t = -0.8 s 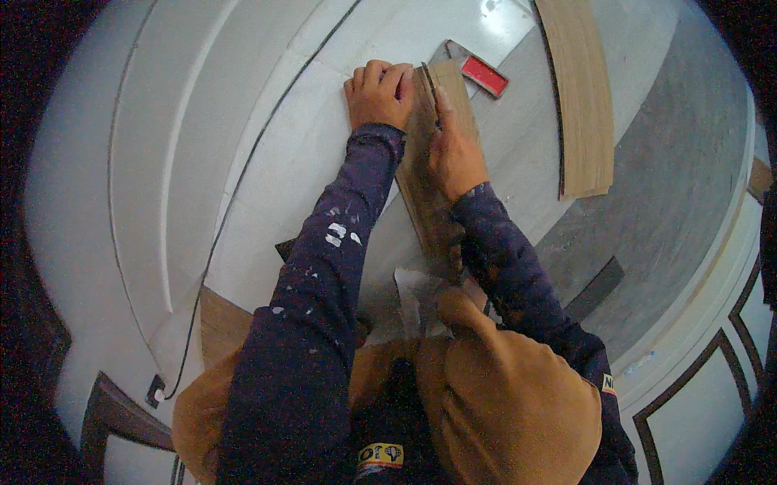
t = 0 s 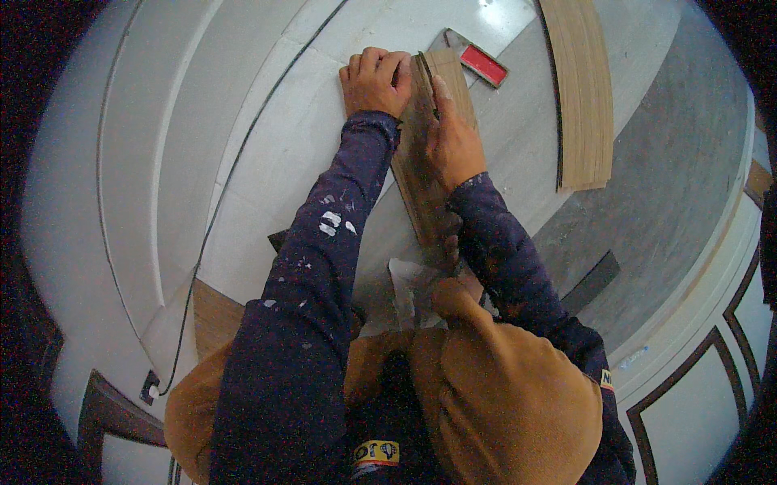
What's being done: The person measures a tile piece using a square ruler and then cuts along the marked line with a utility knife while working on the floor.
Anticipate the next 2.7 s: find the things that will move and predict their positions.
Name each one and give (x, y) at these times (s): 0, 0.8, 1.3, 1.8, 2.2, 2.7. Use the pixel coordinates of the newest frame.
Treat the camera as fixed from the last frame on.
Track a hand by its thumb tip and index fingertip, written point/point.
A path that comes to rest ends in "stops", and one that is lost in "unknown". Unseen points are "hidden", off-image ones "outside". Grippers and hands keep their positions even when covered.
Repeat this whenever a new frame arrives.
utility knife: (429, 80) (424, 75) (422, 70) (424, 66) (425, 65) (431, 67)
left hand: (405, 61)/(401, 59) (409, 63)/(403, 59) (407, 63)/(401, 59) (409, 60)/(404, 57) (415, 63)/(409, 59) (418, 73)/(411, 59)
right hand: (438, 126)/(441, 77) (431, 121)/(435, 71) (429, 120)/(432, 70) (430, 110)/(431, 63) (433, 105)/(434, 62) (437, 103)/(437, 69)

